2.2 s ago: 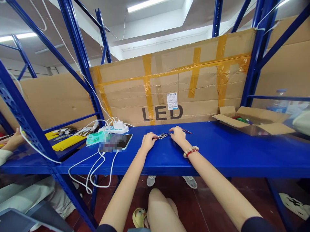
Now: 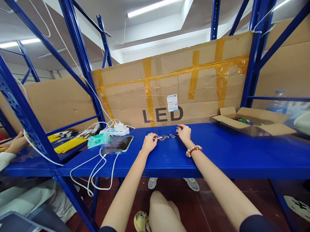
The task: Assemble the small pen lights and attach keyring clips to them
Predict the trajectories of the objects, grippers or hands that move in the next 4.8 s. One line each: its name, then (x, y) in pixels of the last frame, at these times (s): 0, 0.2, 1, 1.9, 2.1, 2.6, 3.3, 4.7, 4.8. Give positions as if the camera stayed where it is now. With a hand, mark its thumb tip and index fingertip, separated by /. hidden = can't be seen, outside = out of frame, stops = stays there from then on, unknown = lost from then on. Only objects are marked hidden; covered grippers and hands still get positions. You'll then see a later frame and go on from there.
red pen light: (180, 128) (178, 128) (169, 130) (162, 133) (160, 133) (159, 134) (159, 137) stops
left hand: (156, 137)/(159, 138) (156, 137)/(159, 138) (161, 137)/(160, 136) (157, 133)/(159, 131) (158, 133)/(158, 134) (156, 132)/(157, 137) (155, 133)/(157, 136) stops

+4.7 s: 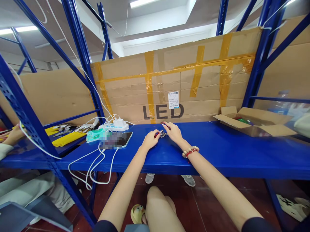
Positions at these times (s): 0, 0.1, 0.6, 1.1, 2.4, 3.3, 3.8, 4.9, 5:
left hand: (160, 134)/(160, 134) (159, 133)/(159, 133) (159, 134)/(158, 133) (160, 134)/(159, 134) (161, 137)/(162, 135) (158, 138)/(160, 135) (157, 139)/(159, 137) (154, 134)/(157, 133) (153, 135)/(157, 134)
right hand: (164, 124)/(162, 123) (168, 124)/(166, 124) (178, 130)/(178, 132) (169, 126)/(170, 132) (164, 130)/(163, 129) (168, 135)/(165, 134) (169, 134)/(165, 134) (166, 134)/(163, 133) (164, 134)/(162, 133)

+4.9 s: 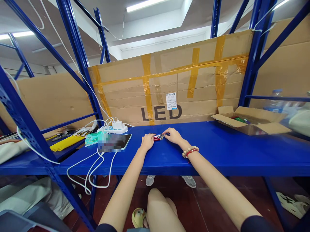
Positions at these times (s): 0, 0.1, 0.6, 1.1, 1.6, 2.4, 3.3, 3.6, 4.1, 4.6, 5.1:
blue pen light: hidden hidden hidden (153, 137) (153, 137) (151, 130) (152, 130) (153, 131) (154, 133) stops
left hand: (152, 136)/(156, 134) (152, 136)/(156, 135) (154, 136)/(156, 136) (151, 135)/(152, 135) (150, 136)/(150, 137) (149, 131)/(150, 131) (153, 132)/(153, 130) (154, 133)/(154, 131) (155, 135)/(156, 132) stops
right hand: (165, 135)/(162, 135) (162, 135)/(161, 134) (160, 135)/(160, 134) (160, 135)/(160, 134) (162, 135)/(161, 135) (162, 136)/(161, 136) (162, 136)/(161, 137) (162, 135)/(163, 137) (158, 129)/(159, 130) stops

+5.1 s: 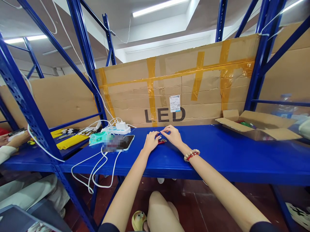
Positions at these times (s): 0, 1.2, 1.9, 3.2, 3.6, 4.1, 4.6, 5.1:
right hand: (161, 131)/(161, 132) (161, 136)/(161, 135) (165, 136)/(161, 136) (164, 137)/(164, 138) (164, 138)/(165, 138) (162, 130)/(161, 130) (162, 132)/(159, 131) (167, 135)/(166, 136)

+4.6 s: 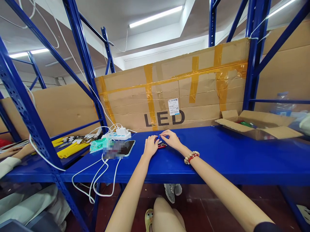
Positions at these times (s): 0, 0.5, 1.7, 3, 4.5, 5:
metal keyring clip: hidden (166, 140) (166, 141) (161, 136) (165, 141) (164, 141)
right hand: (162, 136)/(159, 135) (167, 139)/(167, 140) (167, 141)/(167, 141) (160, 136)/(160, 136) (166, 141)/(163, 142) (165, 142)/(164, 141)

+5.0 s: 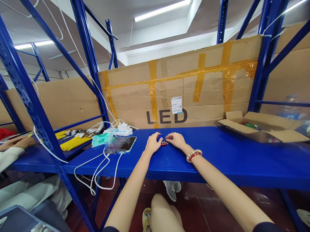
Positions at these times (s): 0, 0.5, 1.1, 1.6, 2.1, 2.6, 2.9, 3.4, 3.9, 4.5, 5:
blue pen light: (159, 137) (160, 137) (160, 137) (160, 137) (161, 138) (162, 139) (163, 139) (166, 133) (166, 132) (168, 137) (171, 140)
metal keyring clip: (166, 139) (166, 136) (167, 135) (165, 131) (164, 135) (166, 138) (166, 137) (169, 132) (169, 131) (172, 137) (174, 138)
left hand: (161, 138)/(161, 136) (161, 138)/(161, 136) (162, 138)/(161, 136) (160, 136)/(162, 133) (160, 137)/(163, 135) (160, 139)/(165, 137) (162, 138)/(166, 136) (166, 132)/(169, 131) (168, 131)/(170, 134) (172, 137)/(174, 139) (174, 141)/(176, 141)
right hand: (167, 139)/(166, 139) (167, 136)/(166, 136) (168, 134)/(166, 135) (165, 130)/(164, 131) (164, 135)/(164, 135) (166, 138)/(166, 138) (166, 138)/(166, 138) (167, 132)/(167, 133) (171, 132)/(171, 132) (173, 135)/(173, 137) (174, 139)/(176, 140)

